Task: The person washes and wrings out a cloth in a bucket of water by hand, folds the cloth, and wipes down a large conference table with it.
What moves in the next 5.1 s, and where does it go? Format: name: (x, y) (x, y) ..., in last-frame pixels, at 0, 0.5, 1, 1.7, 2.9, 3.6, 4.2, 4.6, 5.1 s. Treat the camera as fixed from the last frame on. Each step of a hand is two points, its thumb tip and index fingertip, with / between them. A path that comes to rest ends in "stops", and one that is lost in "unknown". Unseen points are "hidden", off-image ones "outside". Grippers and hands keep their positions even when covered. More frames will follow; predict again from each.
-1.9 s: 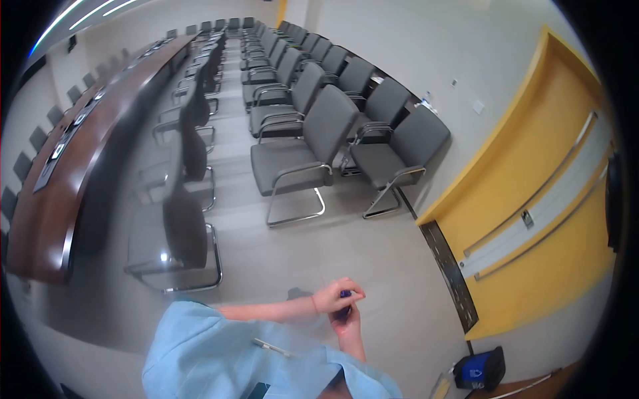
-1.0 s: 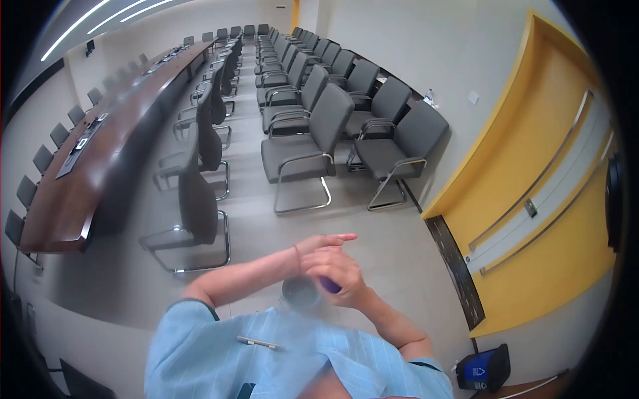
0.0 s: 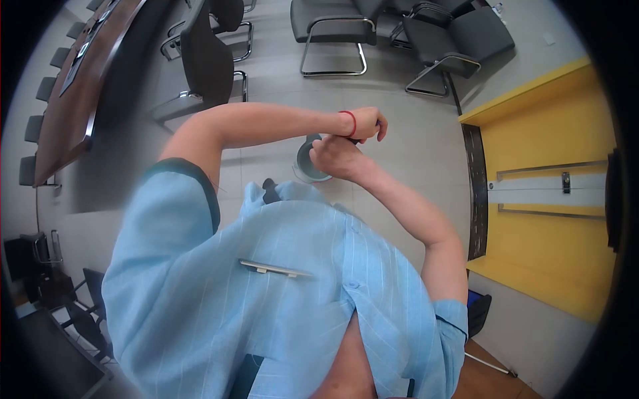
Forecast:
purple cloth: (354, 141) (341, 135) (300, 139) (137, 164) (62, 158) (72, 158) (71, 115) (70, 80) (80, 53)
left hand: (374, 127)/(378, 140) (351, 118)/(354, 122) (267, 133)/(278, 127) (119, 165)/(131, 160) (82, 177)/(78, 166) (66, 157)/(72, 153) (59, 125)/(60, 123) (51, 90)/(56, 88) (61, 61)/(65, 60)
right hand: (324, 157)/(327, 154) (317, 157)/(315, 153) (313, 114)/(316, 113) (143, 175)/(144, 161) (41, 156)/(39, 160) (71, 150)/(76, 152) (70, 91)/(73, 92) (71, 54)/(72, 59) (83, 23)/(86, 25)

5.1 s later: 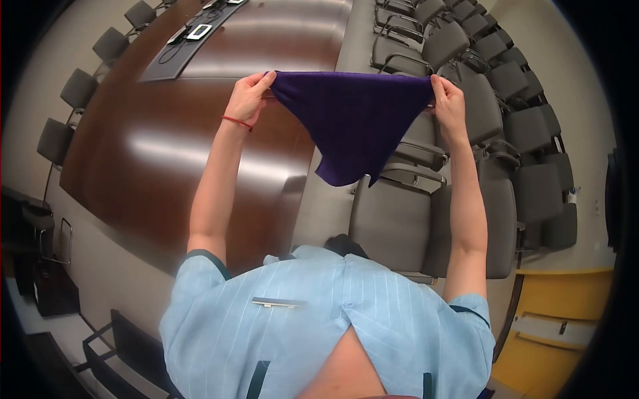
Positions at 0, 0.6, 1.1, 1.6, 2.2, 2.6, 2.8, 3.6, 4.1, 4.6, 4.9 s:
purple cloth: (351, 118) (351, 70) (303, 26) (293, 65) (291, 74) (290, 68) (288, 67) (278, 28) (291, 48) (292, 61) (293, 59)
left hand: (272, 71)/(282, 77) (296, 47)/(300, 52) (256, 6)/(258, 9) (270, 89)/(268, 91) (260, 59)/(259, 57) (258, 57)/(257, 55) (253, 57)/(250, 54) (245, 26)/(240, 23) (279, 71)/(279, 69) (263, 64)/(256, 61) (291, 60)/(281, 51)
right hand: (432, 75)/(422, 82) (401, 41)/(400, 46) outside (333, 68)/(333, 70) (296, 49)/(294, 47) (297, 47)/(297, 44) (292, 42)/(292, 40) (293, 8)/(292, 8) (325, 46)/(326, 46) (306, 44)/(305, 39) (302, 63)/(299, 52)

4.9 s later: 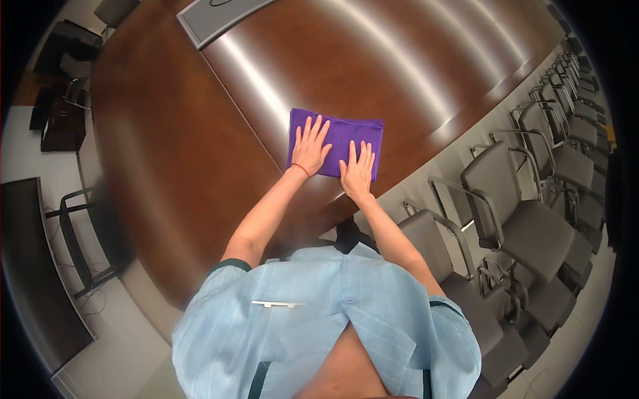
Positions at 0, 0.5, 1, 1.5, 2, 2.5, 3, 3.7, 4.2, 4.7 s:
purple cloth: (336, 145) (339, 165) (341, 173) (350, 189) (382, 160) (429, 124) (461, 99) (495, 78) (504, 71) (512, 63)
left hand: (329, 146)/(327, 122) (344, 198)/(321, 177) (340, 180)/(322, 160) (347, 193)/(331, 171) (391, 167)/(392, 135) unknown
right hand: (342, 162)/(353, 141) (364, 170)/(360, 149) (346, 164)/(351, 141) (356, 190)/(384, 182) (393, 170)/(405, 174) unknown

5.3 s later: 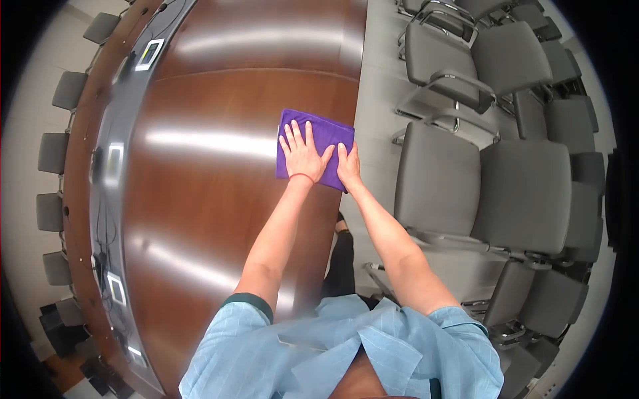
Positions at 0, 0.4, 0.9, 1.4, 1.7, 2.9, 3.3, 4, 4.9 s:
purple cloth: (316, 149) (323, 106) (302, 132) (284, 128) (254, 124) (154, 121) (205, 116) (315, 131) (194, 128)
left hand: (332, 145)/(305, 120) (336, 102)/(307, 84) (309, 140)/(272, 146) (284, 138)/(257, 153) (248, 130)/(225, 149) (150, 123)/(136, 137) (202, 120)/(183, 133) unknown
right hand: (341, 142)/(350, 136) (344, 97)/(355, 90) (301, 122)/(296, 95) (284, 127)/(267, 102) (252, 121)/(235, 99) (151, 119)/(144, 105) (204, 114)/(191, 98) (321, 130)/(298, 110) (192, 127)/(179, 110)

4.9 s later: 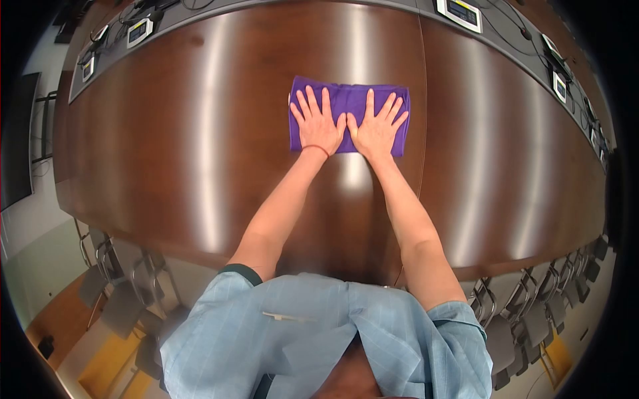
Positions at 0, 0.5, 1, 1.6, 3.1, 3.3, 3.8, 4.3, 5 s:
purple cloth: (348, 118) (346, 29) (338, 59) (312, 212) (270, 78) (271, 41) (271, 33) (263, 143) (264, 253)
left hand: (343, 115)/(323, 89) (342, 22)/(321, 2) (335, 55)/(315, 32) (308, 212)/(288, 189) (266, 74)/(247, 53) (267, 36)/(248, 20) (266, 29)/(251, 13) (261, 141)/(244, 116) (259, 254)/(241, 236)
right hand: (350, 114)/(374, 90) (349, 22)/(372, 6) (342, 55)/(366, 36) (315, 215)/(333, 192) (272, 76)/(293, 52) (271, 38)/(294, 17) (271, 31)/(293, 10) (265, 144)/(285, 119) (266, 257)/(277, 240)

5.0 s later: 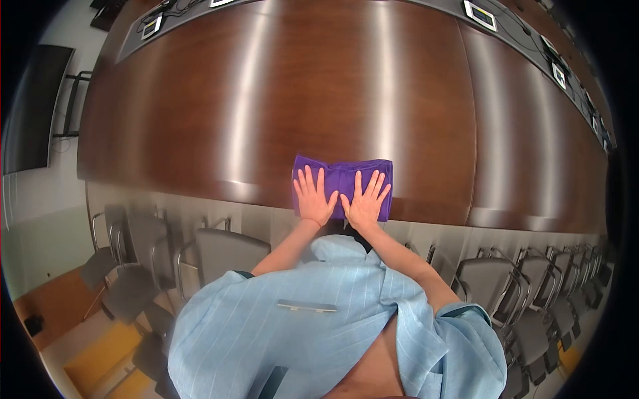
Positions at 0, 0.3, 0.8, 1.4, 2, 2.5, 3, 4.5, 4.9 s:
purple cloth: (342, 190) (334, 181) (312, 110) (304, 18) (302, 27) (283, 110) (267, 163) (250, 27) (252, 23)
left hand: (336, 192)/(320, 169) (324, 181)/(306, 159) (305, 107)/(287, 89) (300, 13)/(287, 3) (298, 24)/(287, 11) (278, 112)/(265, 93) (255, 158)/(236, 145) (244, 21)/(233, 14) (245, 17)/(234, 9)
right hand: (343, 195)/(360, 172) (334, 187)/(351, 161) unknown

